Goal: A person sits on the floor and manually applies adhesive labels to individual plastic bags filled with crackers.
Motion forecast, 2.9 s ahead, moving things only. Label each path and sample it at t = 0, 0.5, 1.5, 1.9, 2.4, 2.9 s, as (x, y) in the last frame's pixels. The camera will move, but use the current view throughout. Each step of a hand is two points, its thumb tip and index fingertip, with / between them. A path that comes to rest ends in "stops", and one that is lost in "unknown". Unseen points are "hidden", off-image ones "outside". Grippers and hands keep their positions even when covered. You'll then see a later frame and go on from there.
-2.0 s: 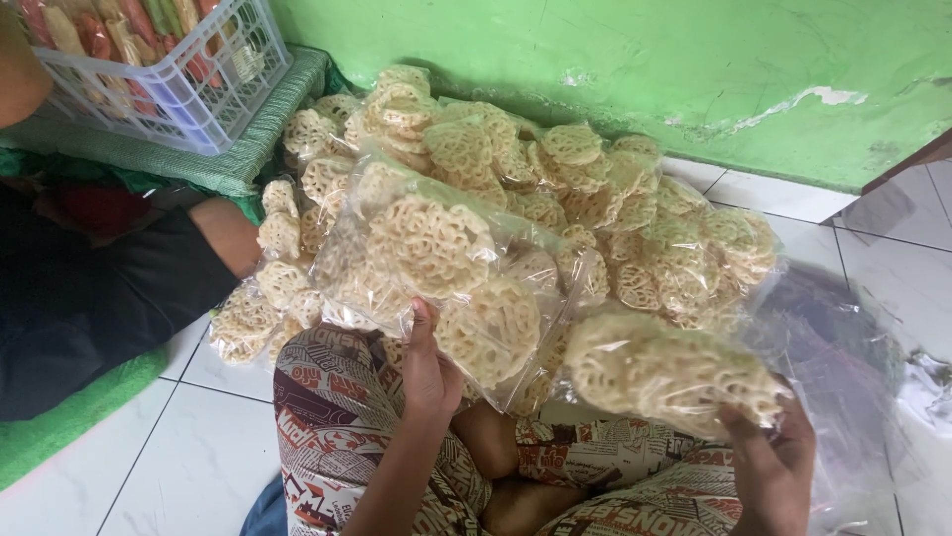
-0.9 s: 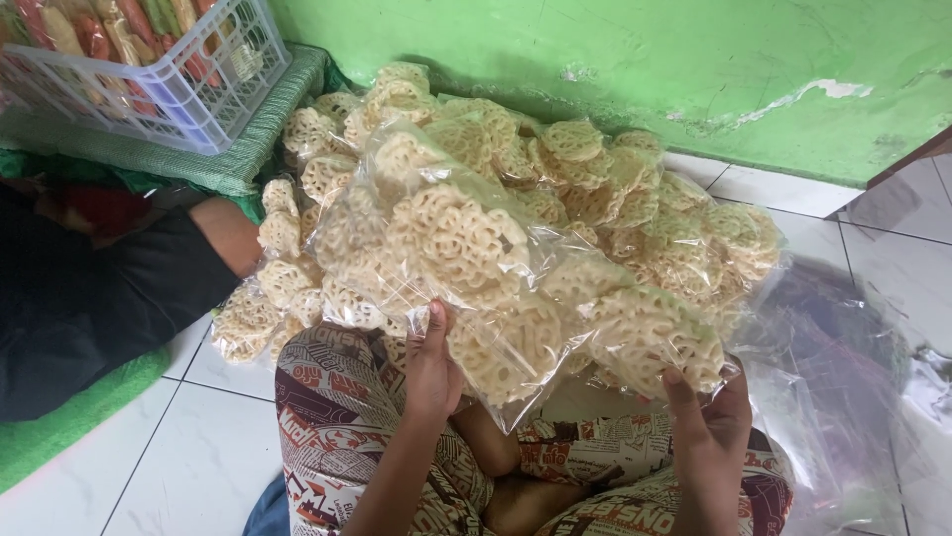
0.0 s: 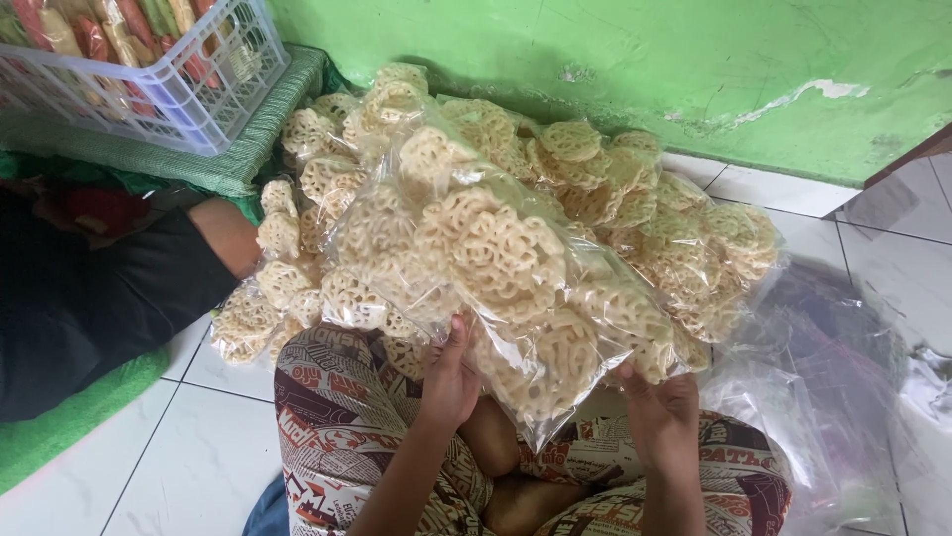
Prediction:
large clear bag filled with crackers: (479, 274) (499, 278) (497, 282) (496, 279) (499, 270) (500, 287)
small pack of round crackers: (622, 310) (614, 304) (601, 307) (593, 311) (595, 296) (578, 284)
left hand: (454, 327)/(478, 311) (471, 330)/(479, 334) (453, 327)/(464, 321) (444, 320)/(469, 308) (459, 329)/(478, 316) (476, 329)/(495, 314)
right hand: (630, 378)/(663, 418) (629, 363)/(647, 359) (616, 364)/(608, 386) (611, 387)/(605, 377) (615, 356)/(609, 360) (598, 363)/(598, 359)

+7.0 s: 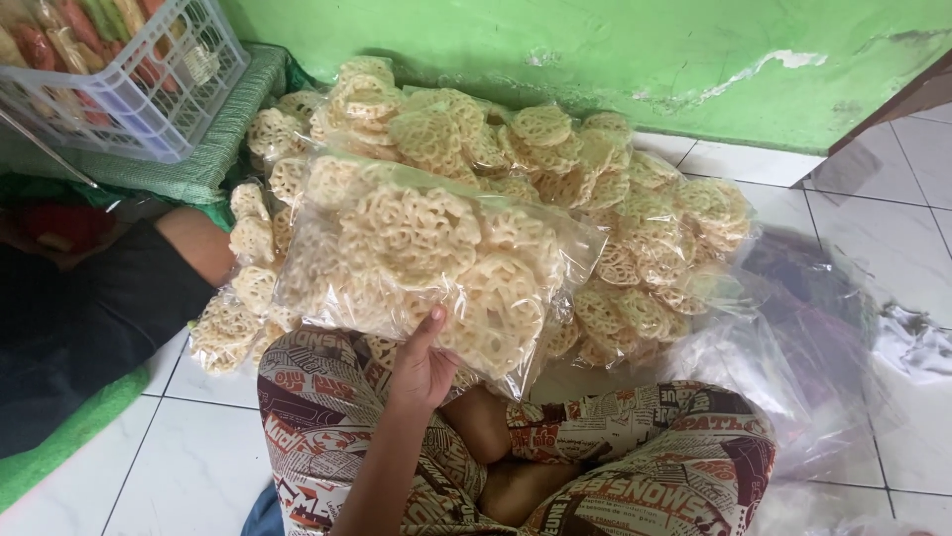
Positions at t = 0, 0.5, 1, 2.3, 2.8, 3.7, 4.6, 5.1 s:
large clear bag filled with crackers: (431, 265) (434, 267) (439, 263) (423, 256) (419, 253) (426, 258) (460, 260) (500, 265)
small pack of round crackers: (524, 246) (523, 245) (536, 251) (560, 261) (558, 261) (559, 269) (576, 246) (605, 243)
square white printed label: hidden hidden hidden (570, 310) (542, 300) (501, 293) (509, 265) (530, 272)
left hand: (433, 318)/(446, 299) (437, 317)/(450, 297) (447, 327)/(452, 310) (477, 345)/(482, 339) (482, 353)/(483, 347) (479, 347)/(481, 332) (481, 354)/(451, 375) (538, 412)/(537, 383)

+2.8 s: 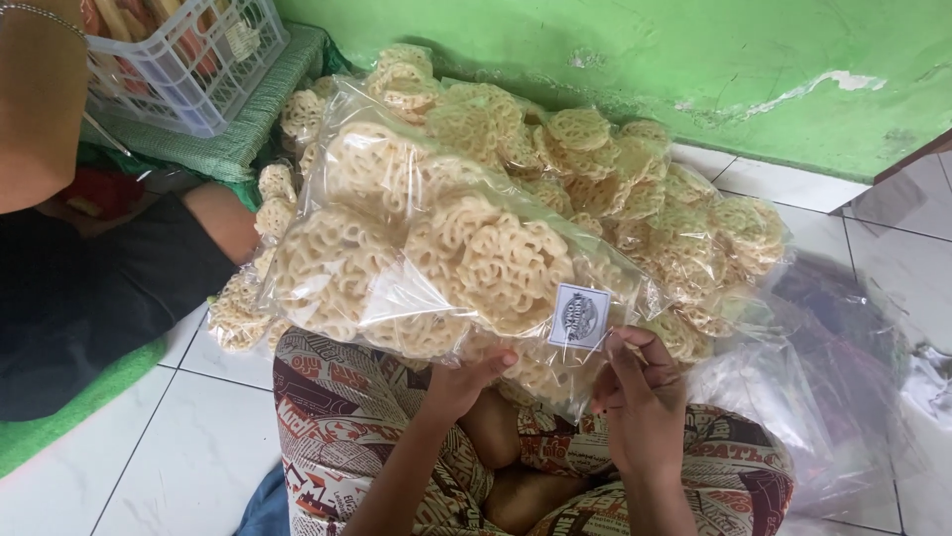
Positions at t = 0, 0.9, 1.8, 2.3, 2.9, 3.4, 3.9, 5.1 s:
large clear bag filled with crackers: (454, 256) (461, 263) (494, 267) (534, 276) (886, 298) (862, 323) (844, 290) (825, 308)
small pack of round crackers: (595, 277) (596, 286) (614, 263) (647, 263) hidden hidden hidden hidden
square white printed label: (579, 317) (534, 304) (543, 276) (565, 286) outside (893, 310) (863, 290) (856, 319)
left hand: (507, 362)/(507, 356) (506, 357)/(507, 341) (506, 363)/(473, 381) (558, 428)/(558, 397) (542, 427)/(540, 411) (533, 416)/(529, 410) (528, 415)/(526, 409) (528, 423)/(526, 417)
right hand: (617, 346)/(608, 337) (601, 356)/(603, 338) (613, 337)/(613, 324) (659, 340)/(673, 314) (932, 432)/(926, 423) (886, 379)/(888, 371) (848, 326)/(860, 338) (844, 360)/(864, 362)

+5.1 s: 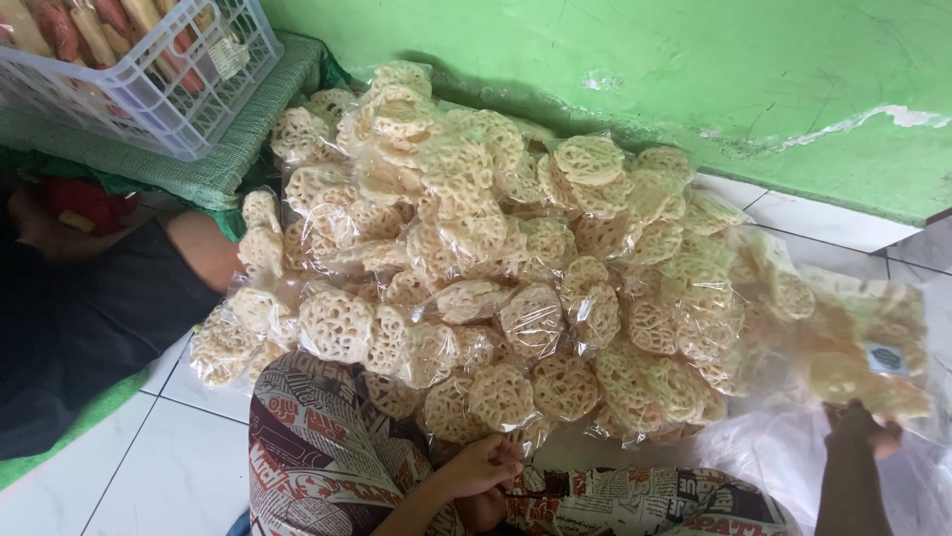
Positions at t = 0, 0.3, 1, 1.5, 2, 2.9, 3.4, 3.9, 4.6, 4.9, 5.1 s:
large clear bag filled with crackers: (851, 342) (803, 301) (798, 303) (798, 324) stops
square white printed label: (885, 359) (823, 315) (836, 318) (832, 324) (825, 333) stops
large clear plastic bag: hidden hidden hidden hidden hidden (827, 450) (827, 445) (913, 350) (547, 389) (493, 396) (545, 391)
left hand: (519, 469)/(518, 460) (516, 465)/(515, 457) (517, 464)/(516, 458) (518, 462)/(516, 453) (514, 466)/(513, 455) (517, 465)/(516, 455) (514, 467)/(513, 455) (518, 458)/(520, 450) (341, 375)/(415, 349) (230, 420)/(355, 319) (373, 410)/(383, 393)
right hand: (871, 402)/(893, 405) (801, 362)/(831, 365) (837, 357)/(873, 365) (837, 376)/(840, 378) outside (767, 462)/(795, 446) (943, 492)/(935, 475) outside (678, 436)/(677, 425) (678, 439)/(677, 419) (716, 447)/(724, 443)

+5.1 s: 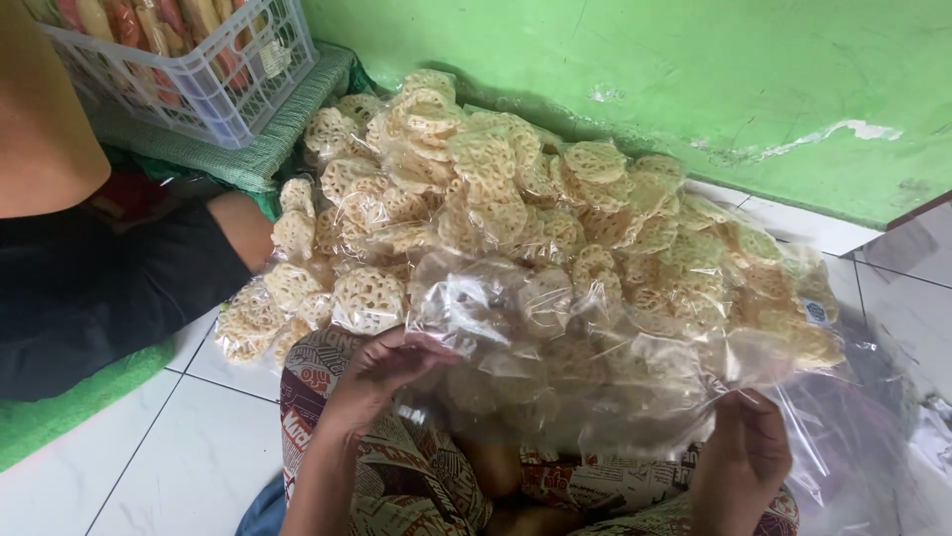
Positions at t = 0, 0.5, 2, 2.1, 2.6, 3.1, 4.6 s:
large clear plastic bag: (573, 357) (552, 372) (511, 321) (511, 321) (501, 311) (492, 312) (596, 345)
small pack of round crackers: (649, 371) (649, 371) (649, 371) (649, 371) (649, 371) (654, 372) (811, 384)
left hand: (426, 362)/(435, 347) (405, 316)/(388, 298) (429, 340)/(450, 319) (425, 328)/(445, 314) (396, 326)/(407, 316) (394, 329)/(406, 317) (417, 329)/(431, 318)
right hand: (724, 403)/(731, 397) (705, 417)/(711, 399) (647, 412)/(650, 396) (661, 405)/(651, 394) (529, 398)/(539, 397) (630, 400)/(632, 390) (861, 480)/(894, 495)

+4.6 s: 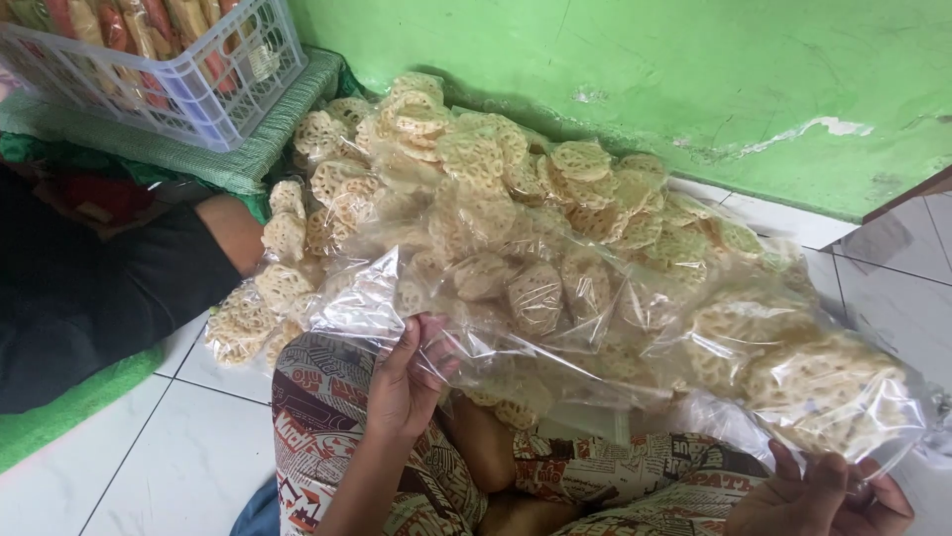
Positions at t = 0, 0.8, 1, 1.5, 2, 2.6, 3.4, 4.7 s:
large clear plastic bag: (588, 339) (576, 337) (576, 333) (566, 322) (584, 345) (618, 350) (592, 355) (551, 347)
small pack of round crackers: (796, 372) (770, 384) (748, 385) (650, 371) (570, 360) (564, 352) (528, 366) (474, 337)
left hand: (410, 327)/(424, 316) (414, 331)/(430, 317) (415, 336)/(424, 316) (473, 365)/(472, 347) (516, 392)/(483, 422) (556, 430)/(559, 434) (525, 405)/(526, 357) (475, 349)/(490, 335)
right hand: (845, 463)/(876, 477) (854, 473)/(876, 481) (830, 476)/(853, 469) (729, 440)/(750, 430) (633, 437)/(620, 403) (605, 435)/(616, 405) (560, 452)/(574, 422) (617, 398)/(619, 376)

